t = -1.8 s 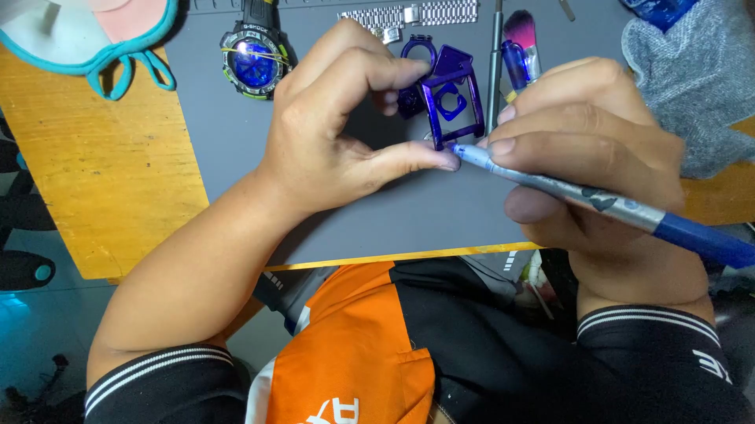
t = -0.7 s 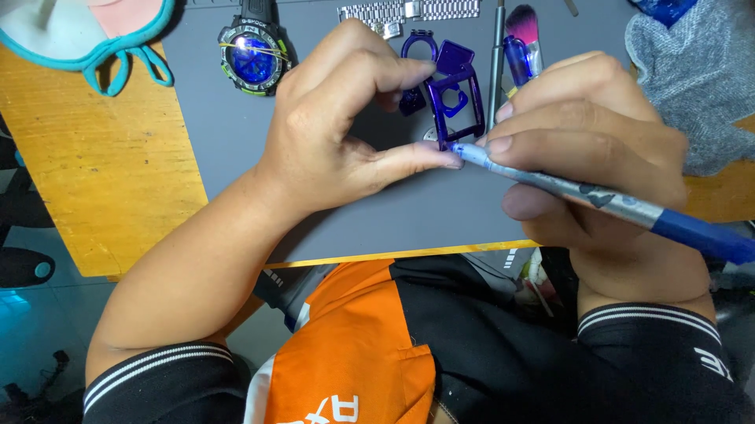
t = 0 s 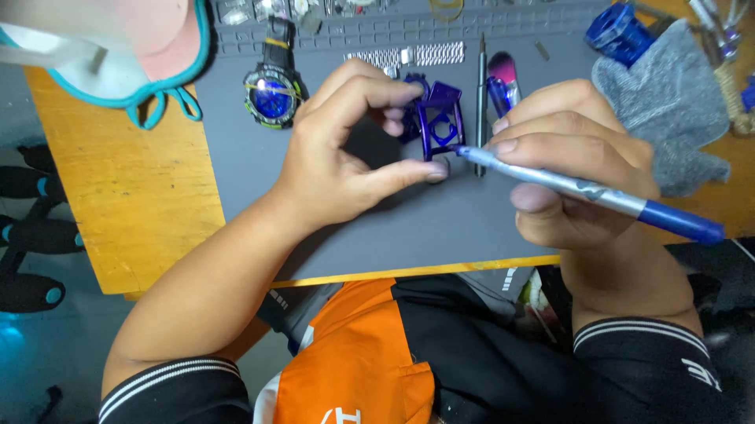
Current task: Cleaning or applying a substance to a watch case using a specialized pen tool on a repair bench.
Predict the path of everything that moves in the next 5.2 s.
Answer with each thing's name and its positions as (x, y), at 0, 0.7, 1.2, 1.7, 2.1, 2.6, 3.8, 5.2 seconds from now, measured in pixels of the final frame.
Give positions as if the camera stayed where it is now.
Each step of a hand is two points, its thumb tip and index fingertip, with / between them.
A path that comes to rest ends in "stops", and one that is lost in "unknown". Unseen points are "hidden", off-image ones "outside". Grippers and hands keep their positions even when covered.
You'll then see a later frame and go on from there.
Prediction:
purple rectangular watch case: (442, 127) (414, 126) (403, 153) (406, 197) (410, 188) (443, 121) (453, 111) (458, 113)
blue and silver marker pen: (590, 193) (601, 163) (555, 154) (496, 168) (486, 161) (526, 117) (614, 93) (614, 94)
left hand: (443, 175)/(417, 96) (375, 133)/(421, 98) (375, 117)/(442, 136) (400, 156)/(456, 91) (412, 140)/(461, 91) (442, 163)/(433, 68) (444, 132)/(444, 86) (449, 133)/(453, 95)
right hand: (516, 191)/(502, 151) (556, 158)/(551, 114) (491, 184)/(526, 120) (447, 231)/(465, 146) (440, 216)/(459, 145) (451, 169)/(511, 107) (544, 116)/(541, 83) (541, 108)/(535, 83)

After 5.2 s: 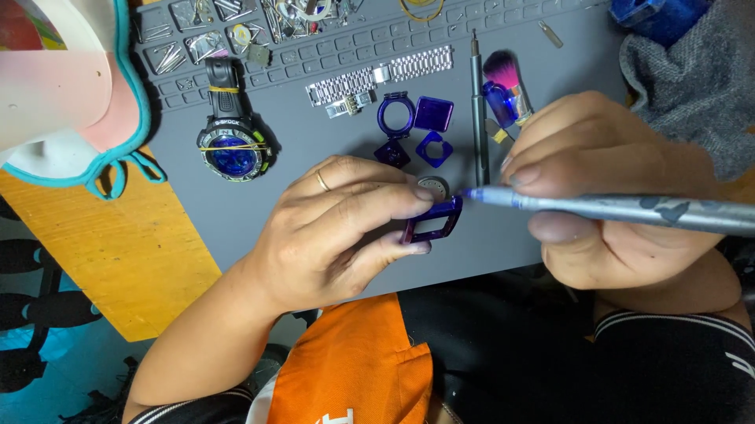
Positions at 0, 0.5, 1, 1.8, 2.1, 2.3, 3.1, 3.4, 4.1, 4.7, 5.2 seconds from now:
purple rectangular watch case: (432, 220) (433, 219) (433, 221) (430, 224) (430, 223) (427, 220) (426, 217) (423, 216) (418, 210) (412, 205) (406, 213)
blue and silver marker pen: (625, 208) (623, 208) (628, 206) (621, 224) (607, 226) (614, 224) (602, 253) (598, 250) (595, 258) (580, 251) (565, 250)
left hand: (423, 243)/(424, 199) (424, 241)/(425, 200) (422, 244)/(423, 202) (424, 256)/(413, 197) (427, 262)/(415, 189) (425, 259)/(412, 185) (423, 252)/(410, 184) (422, 254)/(405, 183) (428, 247)/(396, 173) (425, 235)/(394, 168) (422, 238)/(390, 180)
right hand: (533, 211)/(523, 179) (538, 206)/(527, 171) (550, 210)/(544, 203) (553, 240)/(542, 200) (526, 232)/(518, 197) (555, 221)/(546, 197) (514, 241)/(519, 211) (516, 241)/(518, 208) (508, 245)/(509, 208) (491, 234)/(495, 203) (479, 235)/(473, 203)

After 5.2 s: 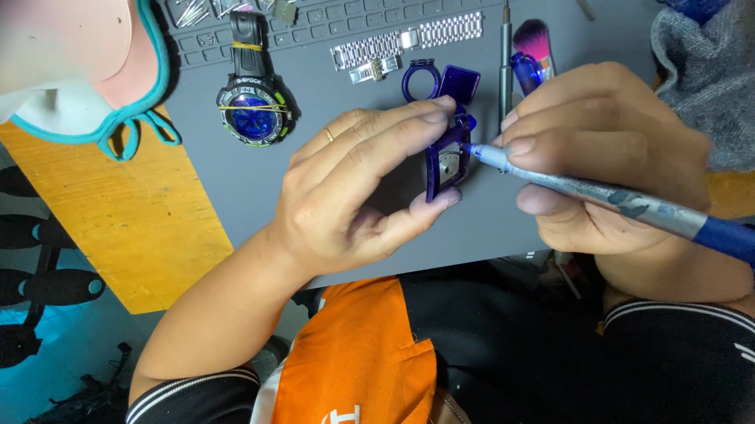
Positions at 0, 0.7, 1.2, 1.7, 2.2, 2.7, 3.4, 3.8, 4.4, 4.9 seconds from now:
purple rectangular watch case: (447, 161) (424, 146) (434, 143) (434, 153) (439, 170) (444, 171) (445, 185) (445, 184) (445, 191) (453, 191)
blue and silver marker pen: (618, 200) (603, 170) (609, 176) (604, 194) (592, 205) (605, 206) (615, 217) (610, 213) (613, 210) (621, 207)
left hand: (461, 191)/(435, 122) (438, 169)/(421, 106) (451, 171)/(422, 99) (456, 181)/(423, 111) (455, 194)/(431, 126) (462, 203)/(442, 140) (467, 219)/(439, 153) (460, 222)/(442, 147) (461, 233)/(438, 148) (464, 225)/(451, 165)
right hand: (522, 187)/(516, 154) (521, 160)/(515, 133) (524, 165)/(505, 150) (521, 183)/(499, 173) (505, 183)/(489, 160) (497, 203)/(488, 168) (506, 212)/(498, 171) (496, 221)/(489, 182) (497, 206)/(491, 163) (504, 215)/(500, 180)

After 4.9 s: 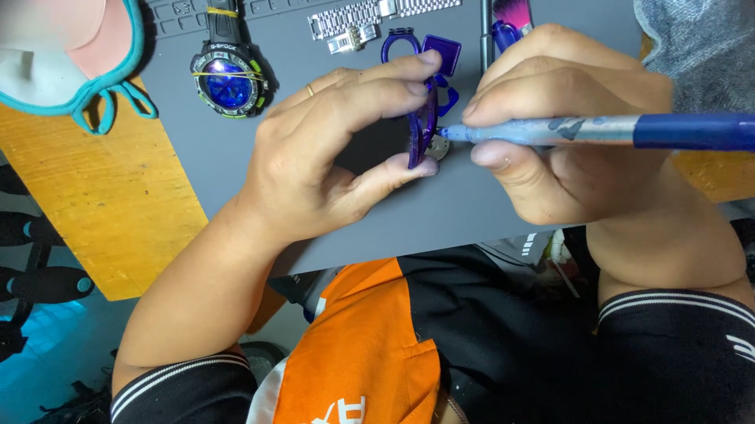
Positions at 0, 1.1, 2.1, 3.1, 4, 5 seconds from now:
purple rectangular watch case: (422, 126) (428, 125) (433, 187) (434, 188) (431, 187) (427, 185)
blue and silver marker pen: (599, 131) (610, 166) (603, 248) (577, 275) (583, 255) (582, 259)
left hand: (436, 166)/(419, 95) (430, 153)/(411, 125) (401, 236)/(449, 131) (402, 239)/(441, 138) (402, 239)/(446, 135) (401, 230)/(449, 133)
right hand: (476, 149)/(474, 118) (487, 172)/(466, 140) (513, 237)/(520, 209) (474, 255)/(475, 228) (489, 228)/(502, 199) (486, 222)/(498, 198)

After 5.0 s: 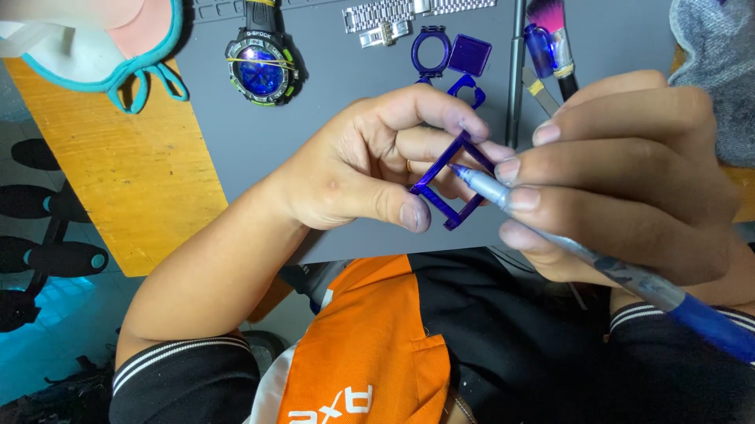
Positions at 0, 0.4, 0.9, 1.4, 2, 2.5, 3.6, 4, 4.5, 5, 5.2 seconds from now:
purple rectangular watch case: (454, 180) (453, 178) (457, 151) (457, 145) (437, 144) (442, 147) (445, 146) (451, 138) (454, 132) (457, 139) (456, 138)
blue and silver marker pen: (608, 261) (613, 251) (610, 225) (623, 210) (627, 145) (612, 169) (612, 173) (625, 175) (630, 176) (634, 176) (636, 169)
left hand: (425, 223)/(479, 130) (421, 224)/(476, 131) (444, 202)/(465, 105) (451, 194)/(460, 100) (431, 139)/(457, 115) (439, 147)/(458, 114) (441, 156)/(456, 110) (445, 178)/(464, 99) (443, 194)/(468, 80) (449, 202)/(470, 86) (450, 201)/(470, 83)
right hand: (511, 220)/(526, 197) (522, 211)/(535, 184) (517, 190)/(526, 153) (530, 185)/(538, 157) (531, 163)/(529, 117) (501, 160)/(501, 129) (490, 175)/(497, 143) (503, 169)/(498, 142) (506, 161)/(507, 135) (504, 175)/(505, 142) (511, 156)/(510, 129)

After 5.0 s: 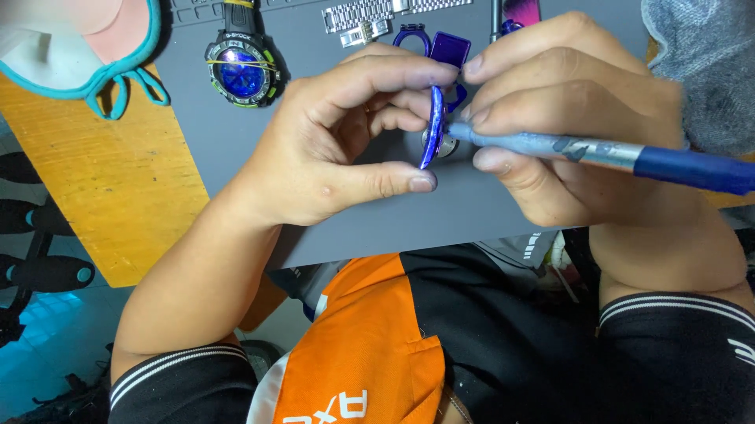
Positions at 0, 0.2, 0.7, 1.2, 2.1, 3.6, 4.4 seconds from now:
purple rectangular watch case: (433, 127) (433, 127) (433, 124) (435, 125) (418, 66) (424, 99) (430, 118)
blue and silver marker pen: (602, 153) (604, 146) (600, 153) (601, 145) (628, 118) (625, 150) (614, 146)
left hand: (429, 191)/(444, 74) (430, 190)/(443, 71) (431, 182)/(444, 71) (432, 181)/(445, 74) (405, 116)/(408, 23) (422, 141)/(375, 5) (423, 144)/(398, 24)
right hand: (478, 158)/(479, 127) (484, 139)/(483, 114) (480, 155)/(482, 125) (478, 150)/(479, 126) (544, 91)/(549, 49) (520, 132)/(519, 101) (497, 135)/(489, 98)

